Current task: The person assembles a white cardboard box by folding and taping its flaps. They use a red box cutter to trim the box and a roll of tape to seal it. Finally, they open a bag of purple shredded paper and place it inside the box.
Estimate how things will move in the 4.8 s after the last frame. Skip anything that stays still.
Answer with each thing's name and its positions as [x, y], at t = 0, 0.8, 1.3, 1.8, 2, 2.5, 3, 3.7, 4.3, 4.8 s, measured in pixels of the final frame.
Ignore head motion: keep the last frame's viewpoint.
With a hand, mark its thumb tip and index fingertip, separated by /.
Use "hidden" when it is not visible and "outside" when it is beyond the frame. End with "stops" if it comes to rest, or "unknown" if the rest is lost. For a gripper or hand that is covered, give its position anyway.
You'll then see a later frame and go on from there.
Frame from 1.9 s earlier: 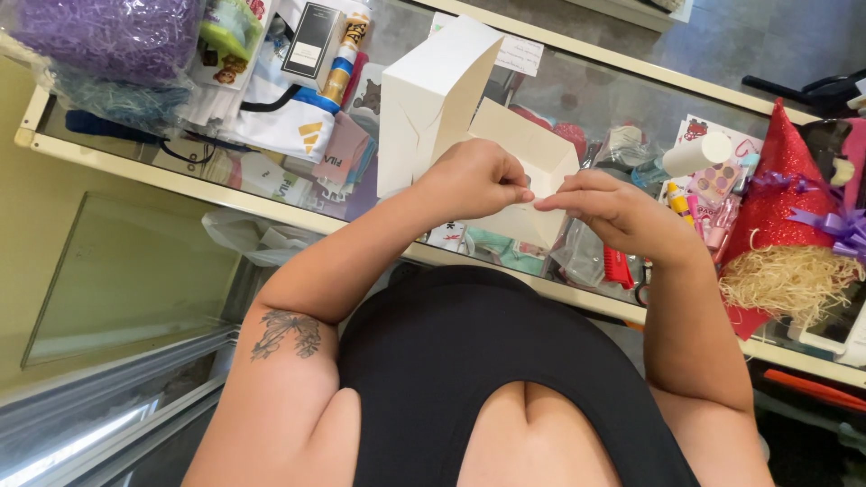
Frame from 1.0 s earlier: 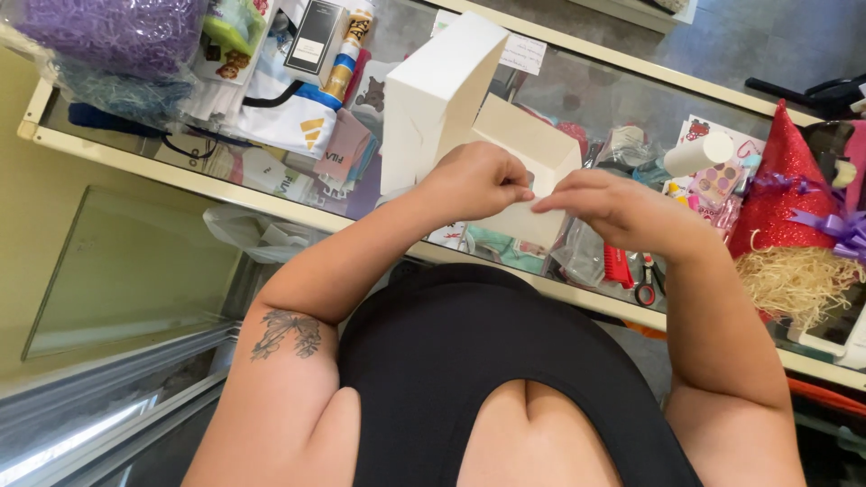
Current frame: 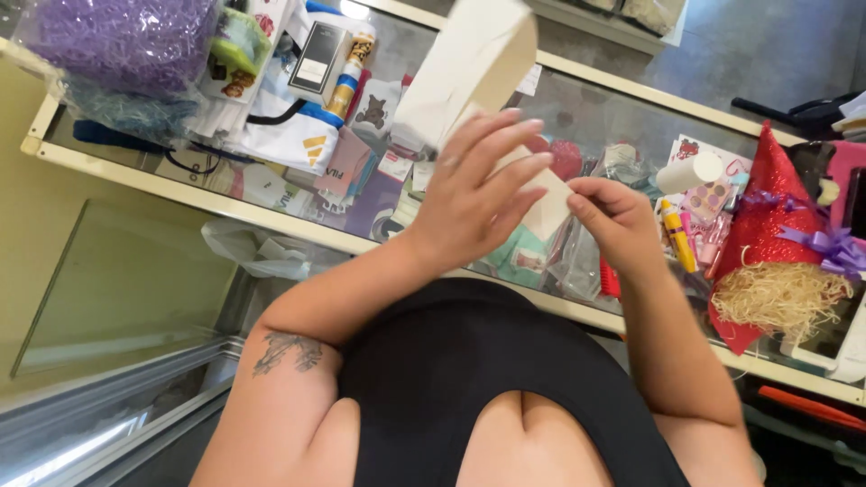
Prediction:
white cardboard window box: [480, 115] [548, 127] [563, 153] [556, 181] [558, 181] [562, 181] [558, 183] [560, 186] [563, 176] [564, 173]
left hand: [547, 190]/[554, 157] [513, 241]/[510, 186] [482, 242]/[461, 173] [470, 212]/[464, 193] [468, 204]/[461, 191] [472, 203]/[464, 187] [460, 211]/[462, 188] [462, 205]/[460, 189] [472, 242]/[471, 173] [463, 242]/[464, 175]
right hand: [572, 199]/[567, 186] [531, 180]/[511, 184] [523, 196]/[524, 203] [505, 209]/[502, 212] [501, 209]/[500, 214] [499, 208]/[493, 217] [501, 205]/[492, 215] [498, 205]/[490, 215] [519, 196]/[504, 203] [532, 187]/[514, 203]

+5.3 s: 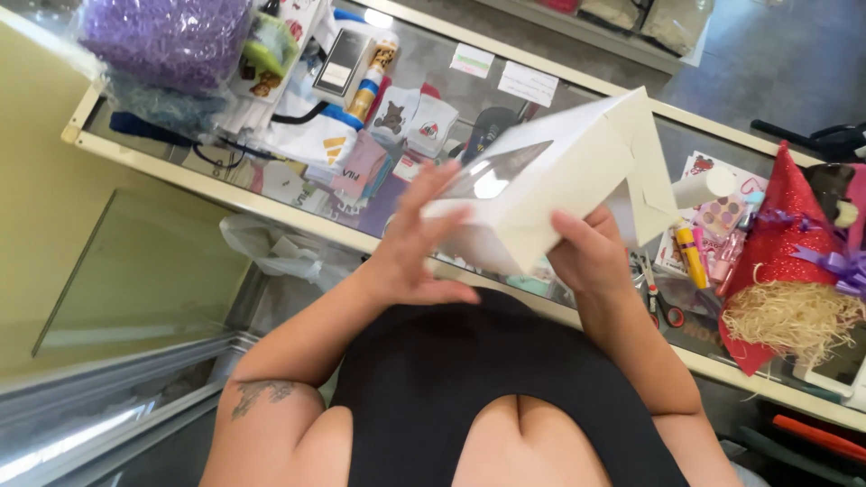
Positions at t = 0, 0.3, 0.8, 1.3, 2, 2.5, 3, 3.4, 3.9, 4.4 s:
white cardboard window box: [562, 183] [540, 181] [548, 156] [568, 154] [557, 175] [549, 195] [541, 207] [539, 207] [515, 213] [521, 192]
left hand: [478, 306]/[474, 211] [390, 158]/[441, 173] [394, 95]/[458, 135] [482, 181]/[466, 127] [473, 148]/[482, 127] [460, 159]/[470, 135] [450, 178]/[467, 146] [465, 197]/[471, 117] [428, 236]/[465, 208] [448, 222]/[466, 206]
right hand: [556, 214]/[551, 190] [621, 222]/[608, 205] [654, 169]/[642, 171] [691, 208]/[662, 216] [620, 198]/[614, 196] [608, 211]/[615, 193] [610, 221]/[619, 194] [632, 252]/[678, 187] [539, 295]/[552, 260] [553, 264]/[555, 241]

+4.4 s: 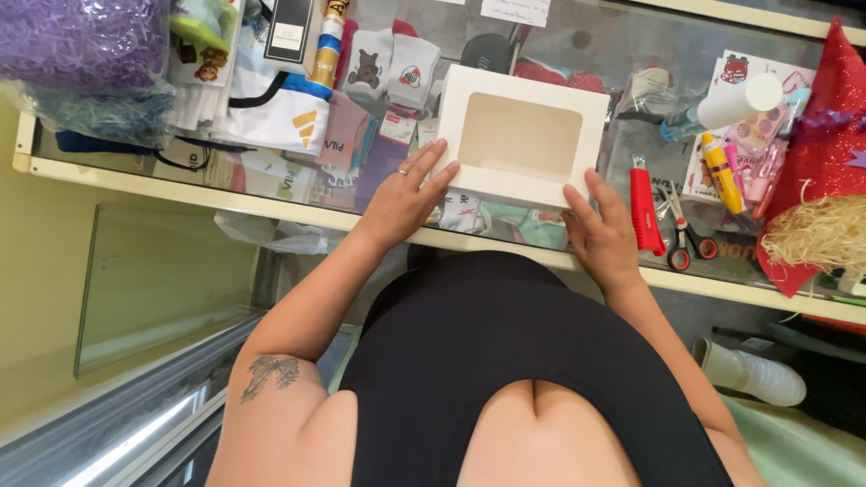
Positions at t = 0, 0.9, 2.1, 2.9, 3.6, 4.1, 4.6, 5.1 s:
white cardboard window box: [521, 138] [521, 134] [519, 145] [522, 145] [528, 134] [530, 130] [532, 132] [531, 67]
left hand: [443, 186]/[460, 166] [513, 142]/[490, 83] [451, 198]/[447, 153] [430, 178]/[420, 163] [445, 196]/[416, 151] [441, 200]/[422, 153] [438, 184]/[414, 125] [450, 178]/[415, 125]
right hand: [565, 212]/[566, 188] [549, 140]/[572, 98] [551, 216]/[586, 171] [610, 194]/[603, 181] [643, 193]/[626, 173] [622, 215]/[639, 177] [623, 163]/[649, 140] outside

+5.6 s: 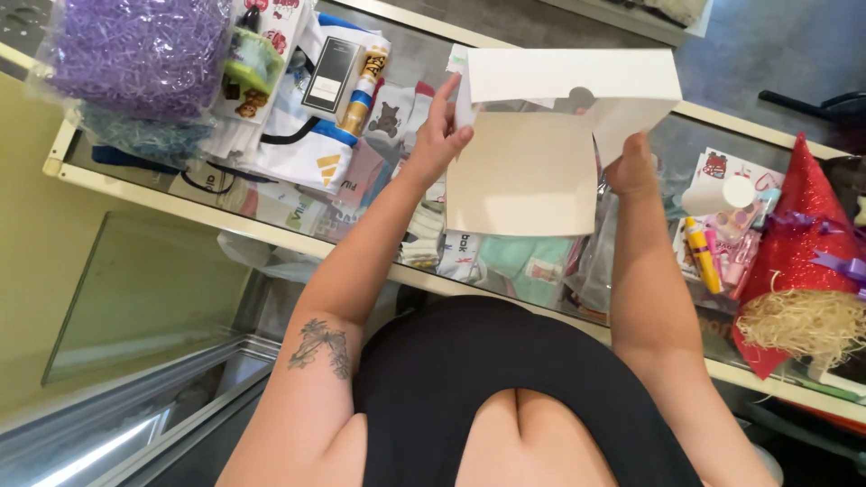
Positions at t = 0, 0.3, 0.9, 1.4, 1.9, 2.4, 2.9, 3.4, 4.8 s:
white cardboard window box: [548, 135] [542, 184] [535, 185] [560, 196] [554, 184] [551, 192] [549, 184] [541, 181] [542, 175]
left hand: [473, 126]/[455, 77] [464, 177]/[479, 116] [470, 120]/[488, 123] [465, 192]/[478, 94] [474, 151]/[499, 105] [480, 146]/[529, 161] [483, 97]/[536, 142] [482, 79]/[524, 139] [481, 105]/[488, 134]
right hand: [640, 135]/[601, 108] [642, 153]/[592, 118] [658, 158]/[582, 140] [649, 190]/[601, 158] [678, 205]/[632, 115] [644, 170]/[587, 144] [657, 138]/[577, 132] [636, 135]/[575, 142] [627, 166]/[606, 165]

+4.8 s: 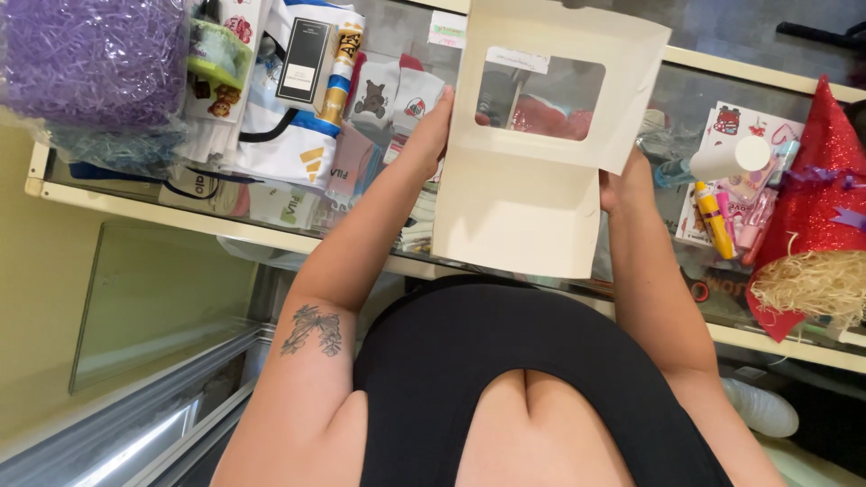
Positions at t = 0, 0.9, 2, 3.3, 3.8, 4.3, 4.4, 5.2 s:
white cardboard window box: [534, 149] [538, 129] stops
bag of purple shredded paper: [92, 61] [92, 61] [92, 61] [92, 61] [120, 24] outside [105, 14] [372, 167]
left hand: [460, 82]/[473, 111] [431, 180]/[441, 141] [454, 210]/[427, 153] [437, 210]/[413, 161] [192, 114]/[122, 38] [26, 84]/[16, 82] outside [236, 203]/[237, 205]
right hand: [624, 133]/[602, 133] [611, 211]/[598, 175] [599, 227]/[644, 185] [719, 186]/[815, 183] unknown

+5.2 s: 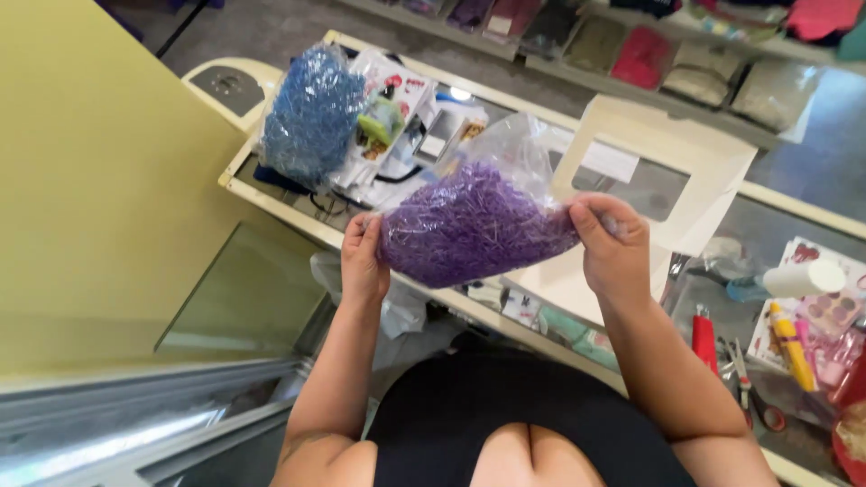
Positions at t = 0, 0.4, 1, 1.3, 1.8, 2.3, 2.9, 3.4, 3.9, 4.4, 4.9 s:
bag of purple shredded paper: [476, 221] [455, 228] [397, 244] [389, 209] [386, 197] [376, 193] [402, 246] [385, 244] [388, 253] [393, 262] [391, 272]
left hand: [374, 218]/[373, 220] [448, 274]/[430, 236] [372, 208]/[394, 199] [367, 247]/[389, 211] [377, 291]/[392, 245] [394, 236]/[384, 209] [418, 246]/[407, 220] [425, 241]/[404, 237] [426, 251]/[403, 253] [421, 259]/[409, 258] [417, 271]/[415, 261]
right hand: [571, 202]/[575, 198] [518, 222]/[510, 214] [424, 226]/[437, 193] [415, 223]/[427, 214] [458, 210]/[448, 214] [440, 220]/[437, 208] [454, 211]/[447, 210] [416, 228]/[413, 225] [430, 234]/[435, 240] [434, 240]/[440, 245] [435, 247]/[439, 250]

